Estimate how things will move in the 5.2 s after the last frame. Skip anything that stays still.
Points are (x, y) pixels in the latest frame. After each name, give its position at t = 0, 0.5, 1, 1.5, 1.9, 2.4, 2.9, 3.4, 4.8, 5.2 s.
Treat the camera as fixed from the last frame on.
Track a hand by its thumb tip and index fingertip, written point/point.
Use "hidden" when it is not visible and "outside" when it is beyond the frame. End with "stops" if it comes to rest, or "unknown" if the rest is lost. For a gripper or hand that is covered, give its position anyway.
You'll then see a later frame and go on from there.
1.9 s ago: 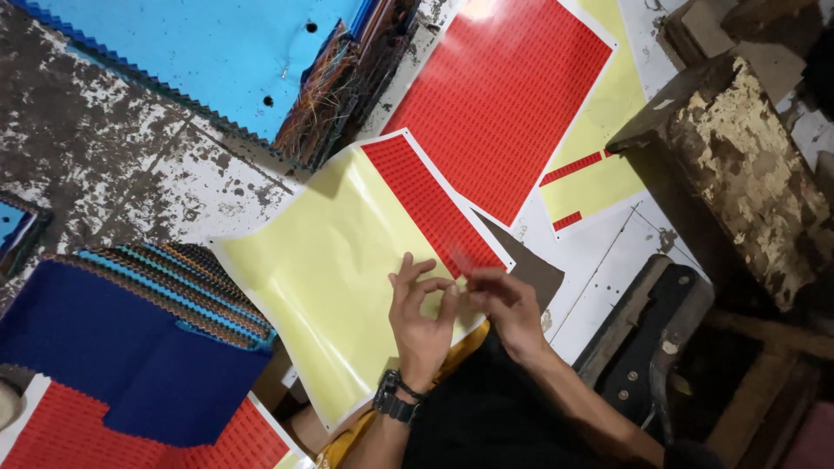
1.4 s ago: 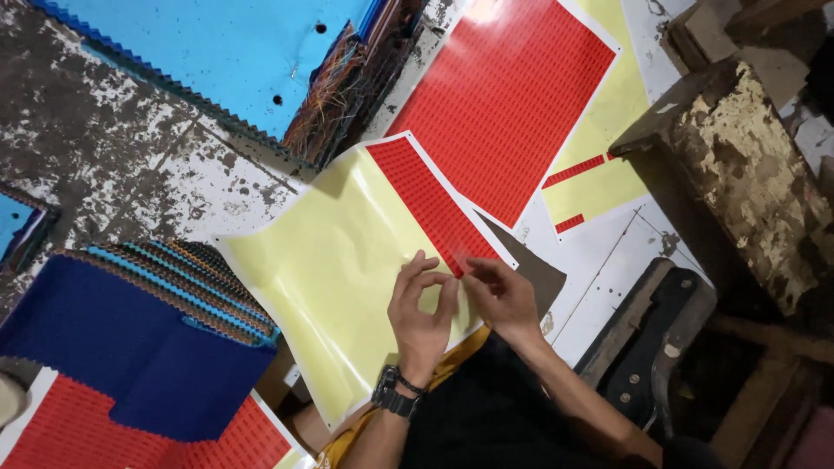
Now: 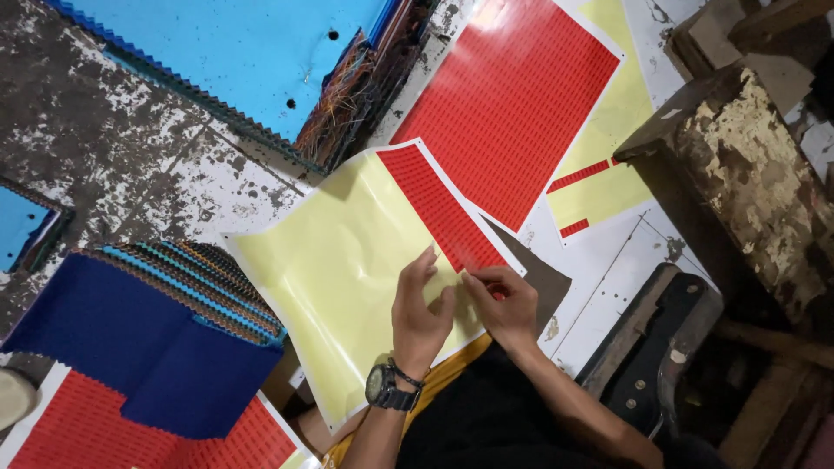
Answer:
yellow backing sheet with a band of red stickers: (371, 271) (371, 271) (371, 271) (371, 271) (371, 271) (371, 271) (371, 271) (375, 271) (356, 319) (356, 319)
small red sticker: hidden hidden hidden hidden hidden hidden hidden hidden (14, 439) (42, 378)
small red sticker: hidden hidden hidden hidden hidden hidden hidden hidden outside (81, 463)
small red sticker: hidden hidden hidden hidden hidden hidden hidden hidden outside (94, 467)
left hand: (448, 289)/(432, 250) (448, 276)/(442, 244) (463, 289)/(425, 245) (437, 270)/(442, 240) (438, 271)/(439, 238) (423, 263)/(392, 237) (437, 266)/(411, 235) (432, 278)/(414, 234) outside/(8, 434) outside/(5, 398)
right hand: (464, 276)/(471, 272) (454, 272)/(463, 262) (476, 294)/(464, 278) (448, 268)/(457, 258) (446, 269)/(456, 256) (451, 274)/(454, 269) (459, 263)/(465, 251) (444, 258)/(455, 251) (22, 419)/(11, 416) (63, 369)/(60, 367)

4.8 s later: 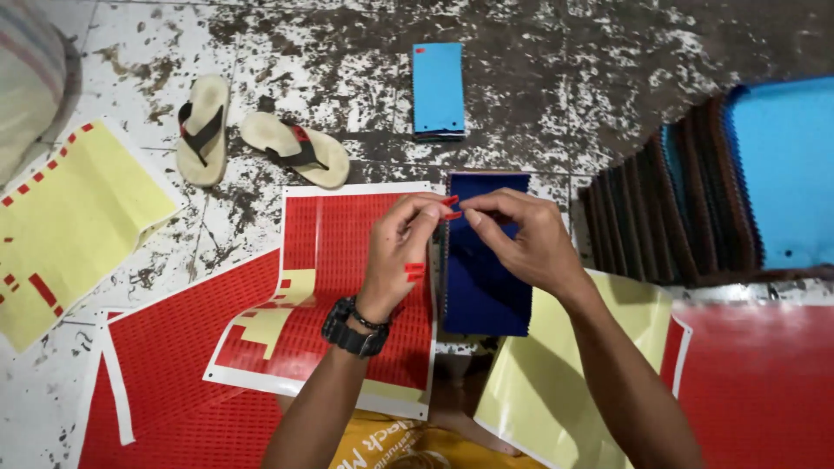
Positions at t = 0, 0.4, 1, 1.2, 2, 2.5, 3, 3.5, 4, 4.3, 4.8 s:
small red sticker: (452, 215) (459, 202) (464, 184) (464, 183) hidden hidden hidden hidden hidden hidden hidden
small red sticker: (450, 201) (448, 187) hidden hidden (438, 176) (452, 184) (456, 188) (463, 179) (460, 179) (465, 178) hidden
small red sticker: (414, 267) (425, 254) hidden hidden (418, 222) (428, 229) (434, 233) hidden hidden hidden (419, 219)
small red sticker: (414, 276) (425, 262) hidden hidden (418, 230) (426, 236) (433, 240) hidden hidden hidden (420, 226)
left hand: (434, 205)/(449, 210) (440, 199)/(447, 192) (453, 205)/(452, 195) (449, 205)/(461, 188) (425, 190)/(428, 159) (439, 196)/(448, 171) (443, 198)/(453, 174) (435, 197)/(447, 168) (435, 191)/(458, 187) (438, 191)/(459, 185) (421, 198)/(433, 151)
right hand: (469, 213)/(464, 206) (472, 209)/(469, 206) (471, 188)/(473, 186) (472, 191)/(473, 187) (480, 183)/(481, 187) (472, 211)/(476, 202) (470, 200)/(468, 194) (473, 189)/(470, 187) (471, 191)/(473, 187) (482, 183)/(488, 161) (481, 213)/(487, 204)

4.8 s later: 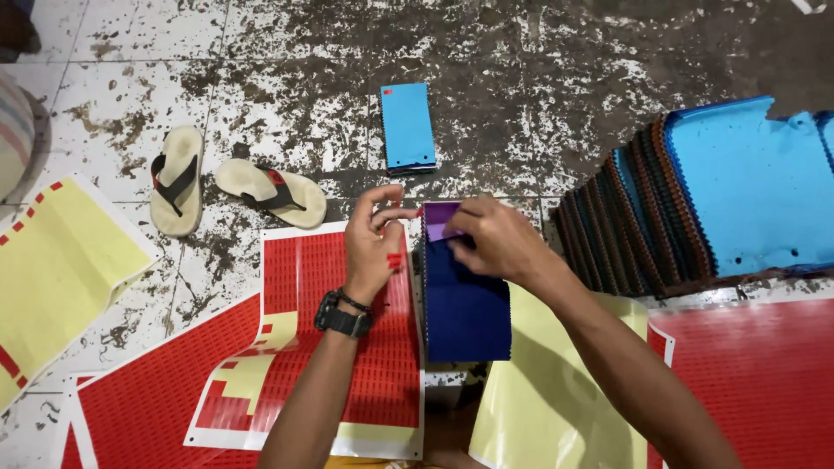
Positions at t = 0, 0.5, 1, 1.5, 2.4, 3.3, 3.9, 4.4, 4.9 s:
small red sticker: (418, 212) (431, 226) (434, 214) (435, 214) hidden hidden hidden hidden hidden
small red sticker: (394, 258) (402, 262) hidden hidden (407, 250) hidden hidden (427, 246) (442, 222)
small red sticker: (395, 264) (402, 270) hidden hidden (410, 258) hidden hidden (428, 254) hidden
left hand: (393, 237)/(401, 192) (408, 234)/(417, 197) (401, 235)/(417, 224) (408, 230)/(430, 219) (416, 200)/(425, 188) (410, 232)/(427, 224) (405, 228)/(426, 212) (428, 199)/(434, 196) (388, 188)/(394, 181)
right hand: (454, 246)/(458, 236) (446, 231)/(441, 228) (445, 221)/(443, 221) (452, 218)/(453, 198) (447, 227)/(441, 219) (447, 223)/(445, 223) (456, 214)/(463, 213) (447, 240)/(440, 237) (452, 229)/(450, 227)

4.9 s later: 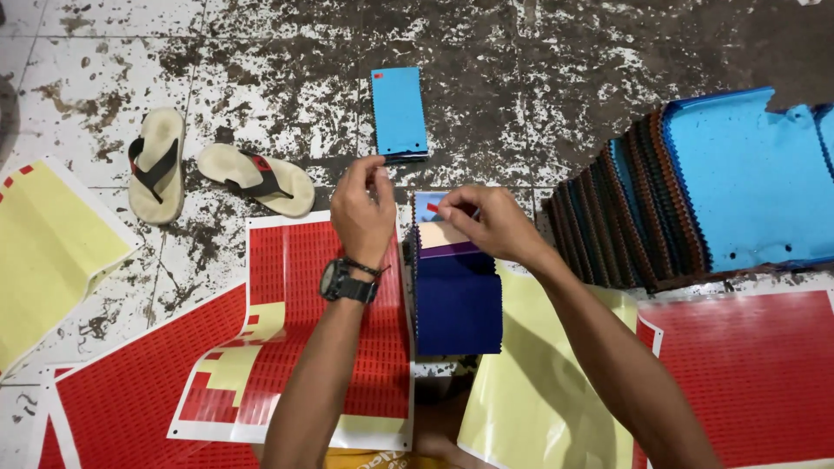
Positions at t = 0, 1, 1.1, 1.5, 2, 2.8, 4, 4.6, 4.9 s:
small red sticker: hidden hidden hidden hidden (420, 230) (427, 201) hidden hidden hidden
left hand: (377, 170)/(383, 163) (406, 216)/(423, 206) (408, 216)/(423, 205) (395, 219)/(414, 204) (417, 170)/(429, 167) (400, 211)/(409, 204) (405, 227)/(427, 210) (403, 201)/(424, 204) (407, 208)/(430, 208)
right hand: (443, 215)/(441, 212) (436, 217)/(436, 208) (447, 210)/(452, 201) (452, 196)/(458, 203) (436, 232)/(429, 226) (436, 206)/(433, 206) (458, 239)/(461, 230) (456, 235)/(441, 198) (479, 284)/(469, 277)

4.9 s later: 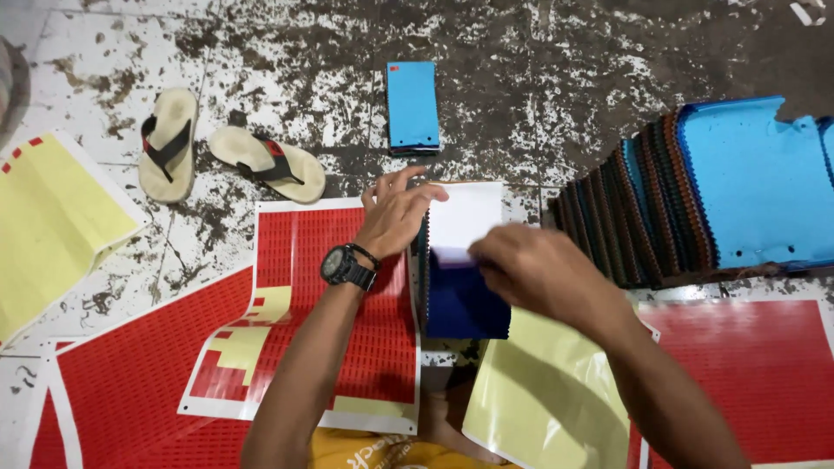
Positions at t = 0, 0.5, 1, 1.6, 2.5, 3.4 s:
navy-covered fabric swatch book: (465, 262) (465, 262) (434, 250) stops
yellow backing sheet with a band of red stickers: (554, 371) (554, 371) (556, 372) (550, 352) (552, 361) (562, 361)
left hand: (423, 196)/(445, 198) (435, 211)/(444, 201) (602, 348)/(604, 347) (615, 411)/(626, 403) (616, 412)/(638, 402) (601, 415)/(626, 392)
right hand: (492, 272)/(482, 265) (458, 355)/(460, 321) (662, 363)/(661, 349) (608, 412)/(613, 410) (610, 406)/(617, 406) (621, 408)/(620, 411)

